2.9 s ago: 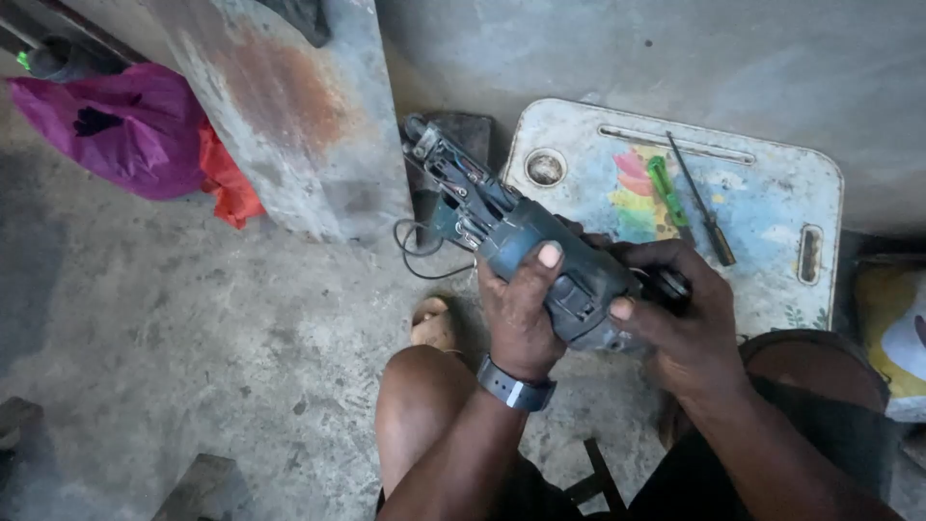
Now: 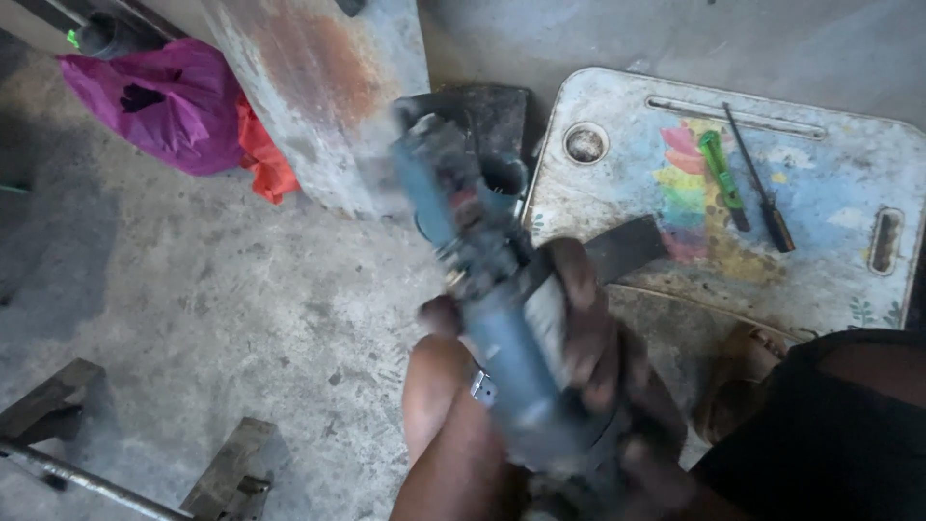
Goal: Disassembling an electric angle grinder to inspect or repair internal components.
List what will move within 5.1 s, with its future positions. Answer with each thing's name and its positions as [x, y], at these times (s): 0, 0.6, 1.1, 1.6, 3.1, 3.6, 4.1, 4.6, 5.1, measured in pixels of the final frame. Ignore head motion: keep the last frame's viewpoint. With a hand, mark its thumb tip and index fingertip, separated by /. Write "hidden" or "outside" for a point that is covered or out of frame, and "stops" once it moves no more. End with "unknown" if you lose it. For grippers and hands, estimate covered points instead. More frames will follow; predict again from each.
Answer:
teal angle grinder body: [503, 340] [596, 237] [637, 267] [608, 312] [613, 294] [624, 301] [614, 297] [623, 296] [644, 325]
grey metal gear head: [608, 478] [711, 297] [756, 249] [611, 213] [627, 196] [637, 203] [626, 203] [642, 203] [661, 255]
long screwdriver with black and yellow handle: [762, 191] [762, 191] [762, 191] [762, 191] outside outside [924, 182] outside outside
left hand: [488, 261]/[568, 234] [601, 251]/[591, 208] [657, 329]/[634, 242] [589, 249]/[627, 250] [602, 229]/[584, 197] [609, 233]/[606, 205] [610, 230]/[609, 210] [616, 243]/[618, 218] [652, 286]/[623, 220]

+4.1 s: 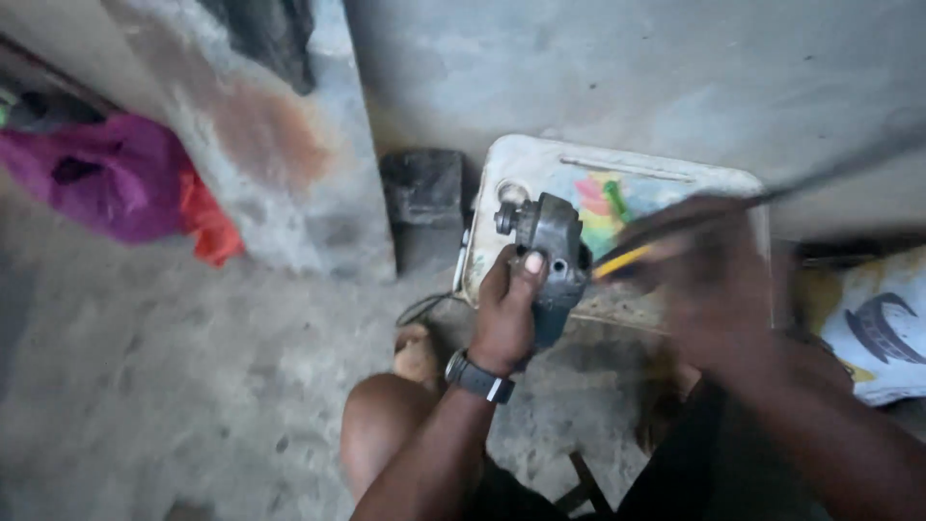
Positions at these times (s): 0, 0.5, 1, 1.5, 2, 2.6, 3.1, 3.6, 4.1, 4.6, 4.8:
teal angle grinder body: [550, 316] [557, 313] [574, 335] [570, 330] [549, 301] [551, 334] [555, 337] [557, 340] [553, 346] [551, 349] [553, 338]
grey metal gear head: [553, 236] [565, 235] [582, 275] [578, 253] [524, 205] [525, 238] [533, 234] [538, 231] [550, 236] [542, 237] [540, 229]
long screwdriver with black and yellow handle: [738, 207] [775, 201] [773, 125] [793, 122] [626, 198] [586, 191] [590, 192] [598, 193] [578, 187] [573, 189] [591, 190]
left hand: [541, 258]/[540, 243] [547, 267]/[548, 250] [576, 298]/[551, 250] [560, 274]/[557, 261] [504, 232]/[538, 226] [510, 292]/[507, 251] [540, 294]/[521, 242] [550, 291]/[523, 241] [574, 301]/[526, 246] [566, 293]/[535, 251] [556, 291]/[539, 251]
right hand: [667, 244]/[685, 221] [685, 227]/[704, 215] [697, 163]/[707, 142] [702, 164]/[715, 156] [598, 242]/[599, 218] [583, 262]/[567, 225] [598, 265]/[578, 220] [606, 262]/[588, 225] [609, 262]/[567, 222] [602, 259]/[566, 228] [605, 259]/[579, 234]

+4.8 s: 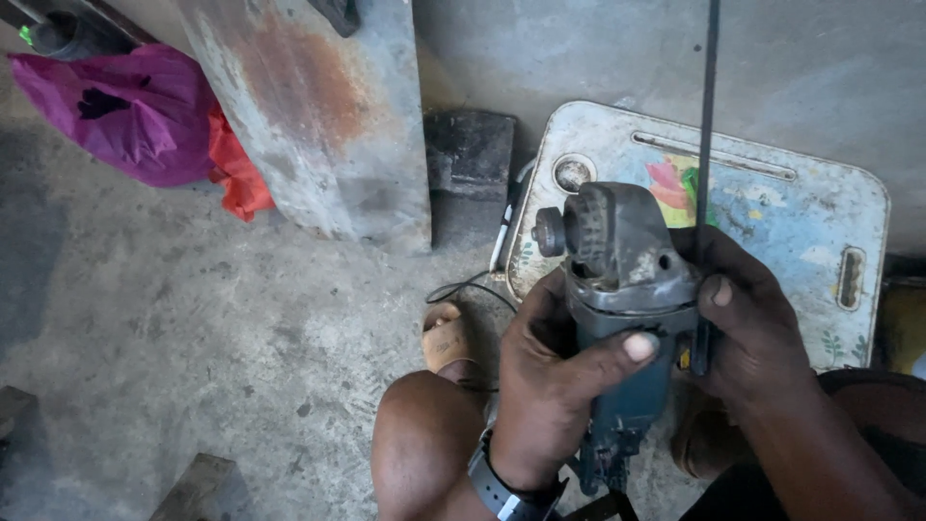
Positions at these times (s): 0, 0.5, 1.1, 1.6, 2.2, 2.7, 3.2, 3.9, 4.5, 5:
teal angle grinder body: [629, 384] [623, 384] [619, 391] [609, 414] [601, 406] [620, 365] [620, 348] [640, 355] [632, 359] [654, 306]
grey metal gear head: [622, 243] [603, 253] [592, 253] [595, 271] [588, 265] [598, 236] [599, 231] [643, 247] [674, 271] [756, 275]
long screwdriver with black and yellow handle: [703, 200] [742, 231] [758, 246] [807, 315] [780, 309] [759, 226] [740, 190] [738, 231] [784, 267] [784, 267]
left hand: [649, 337]/[620, 273] [582, 343]/[601, 273] [536, 322]/[571, 295] [524, 318]/[582, 289] [519, 314]/[578, 291] [541, 295]/[603, 271] [565, 291]/[598, 284] [632, 310]/[638, 260] [678, 324]/[654, 264] [692, 345]/[654, 291]
right hand: [707, 290]/[665, 246] [682, 315]/[679, 258] [670, 335]/[685, 261] [647, 387]/[684, 304] [635, 368]/[675, 294] [656, 310]/[674, 255] [722, 231]/[723, 221] [735, 268]/[744, 259] [707, 229]/[690, 198] [734, 233]/[731, 219]

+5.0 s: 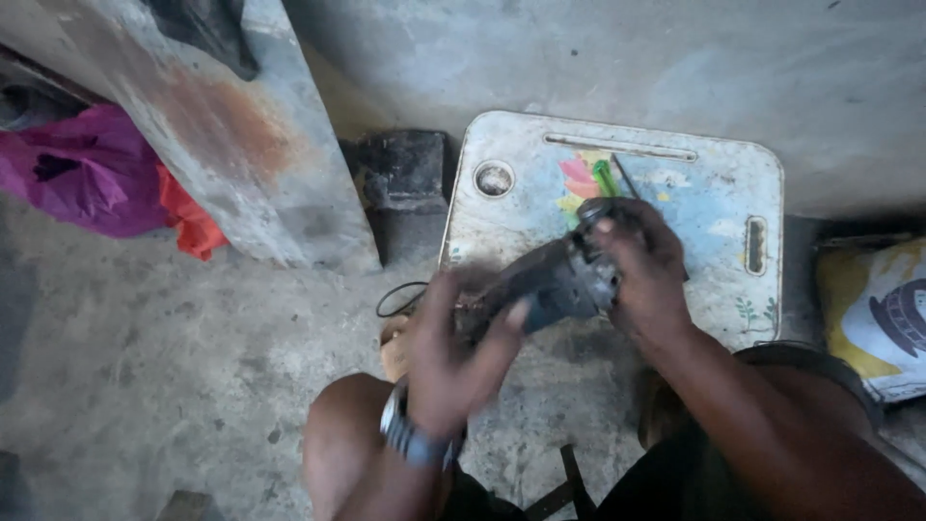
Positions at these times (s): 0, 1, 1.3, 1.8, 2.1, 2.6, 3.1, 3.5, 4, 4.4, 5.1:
teal angle grinder body: [528, 292] [434, 275] [435, 275] [435, 273] [437, 266] [429, 269] [429, 267] [424, 271] [403, 269] [403, 268] [372, 275]
grey metal gear head: [608, 253] [540, 283] [542, 288] [544, 300] [545, 296] [538, 299] [539, 297] [539, 293] [529, 300] [528, 297] [584, 317]
left hand: [542, 322]/[512, 278] [428, 260]/[431, 231] [441, 269]/[446, 228] [439, 279]/[448, 230] [435, 270]/[455, 228] [426, 269]/[458, 230] [428, 268]/[455, 229] [417, 269]/[445, 230] [386, 260]/[423, 225] [384, 261]/[424, 229] [339, 268]/[372, 227]
right hand: [597, 218]/[600, 205] [512, 294]/[517, 252] [520, 301]/[518, 259] [535, 311]/[504, 242] [535, 309]/[515, 246] [515, 306]/[511, 265] [519, 310]/[512, 255] [526, 302]/[514, 263] [536, 313]/[523, 262] [544, 312]/[532, 256] [571, 311]/[557, 255]

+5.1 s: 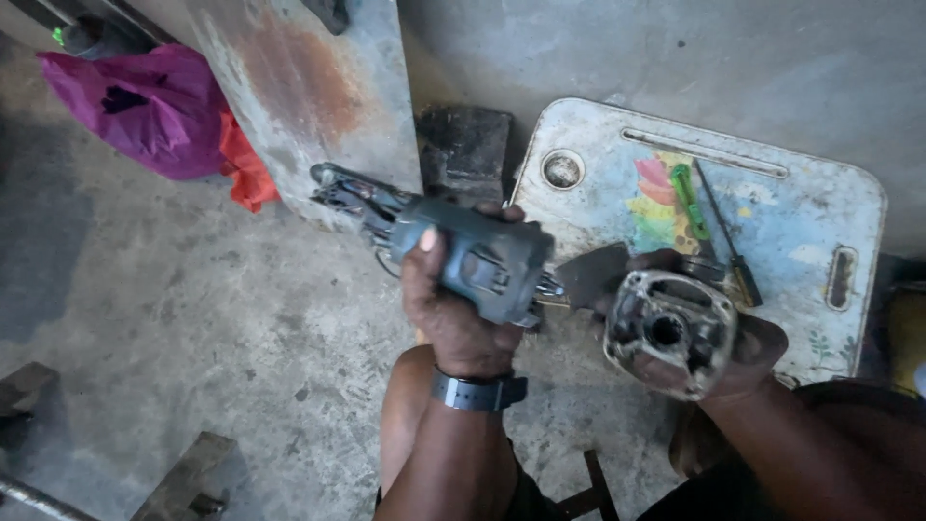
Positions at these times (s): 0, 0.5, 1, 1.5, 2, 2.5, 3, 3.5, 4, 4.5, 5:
teal angle grinder body: [460, 252] [455, 250] [466, 248] [473, 248] [483, 246] [481, 248] [483, 248] [480, 250] [489, 249] [495, 250] [502, 251]
grey metal gear head: [671, 330] [711, 379] [703, 363] [678, 328] [636, 315] [665, 325] [662, 351] [650, 341] [650, 326] [627, 334] [609, 337]
left hand: [430, 241]/[466, 202] [429, 237]/[454, 202] [442, 233]/[465, 203] [444, 229]/[481, 205] [444, 224]/[493, 209] [448, 224]/[489, 212] [448, 226]/[492, 212] [458, 230]/[490, 208] [465, 227]/[505, 210] [478, 224]/[508, 222] [489, 224]/[502, 224]
right hand: [657, 321]/[649, 259] [692, 329]/[681, 280] [690, 348]/[676, 296] [695, 325]/[662, 247] [682, 339]/[637, 251] [682, 343]/[643, 262] [700, 360]/[634, 267] [687, 395]/[638, 276] [661, 391]/[659, 268] [609, 386]/[636, 312] [608, 388]/[613, 331]

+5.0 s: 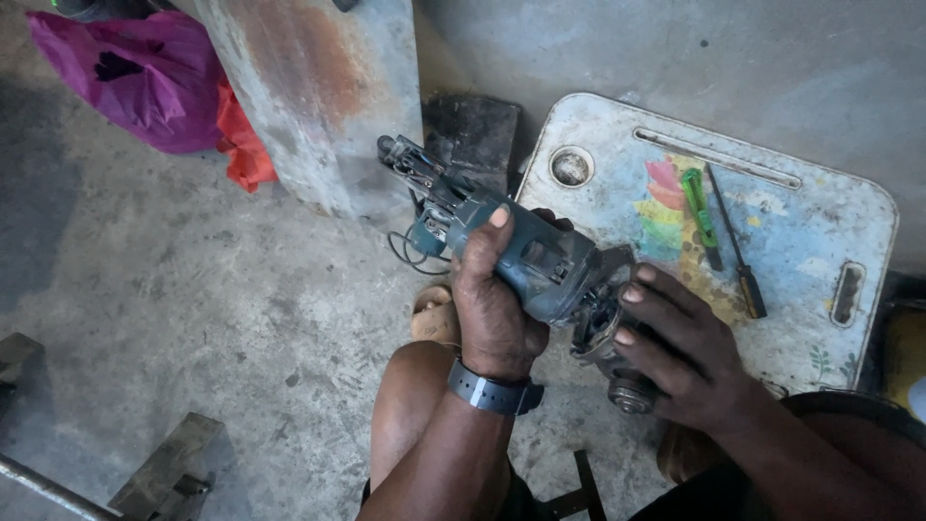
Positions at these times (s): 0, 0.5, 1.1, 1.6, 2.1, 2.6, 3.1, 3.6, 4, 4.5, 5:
teal angle grinder body: [514, 246] [515, 247] [515, 241] [507, 242] [492, 240] [487, 250] [500, 240] [463, 266] [535, 286] [593, 340] [609, 386]
grey metal gear head: [619, 340] [636, 335] [636, 314] [633, 317] [671, 266] [695, 287] [640, 487] outside [747, 499] [592, 485] [623, 492]
left hand: [503, 217]/[515, 218] [499, 219]/[535, 213] [491, 213]/[529, 201] [469, 201]/[527, 200] [459, 205]/[509, 208] [472, 232]/[525, 218] [495, 223]/[518, 197] [456, 248]/[492, 224] [520, 258]/[565, 249] [597, 312]/[624, 300] [606, 364]/[650, 359]
right hand: [615, 392]/[624, 334] [605, 384]/[648, 297] [654, 334]/[640, 265] [656, 343]/[642, 267] [643, 277]/[687, 243] [659, 294]/[707, 259] outside/[728, 394] outside outside/[785, 461] outside/[616, 441] outside/[634, 445]

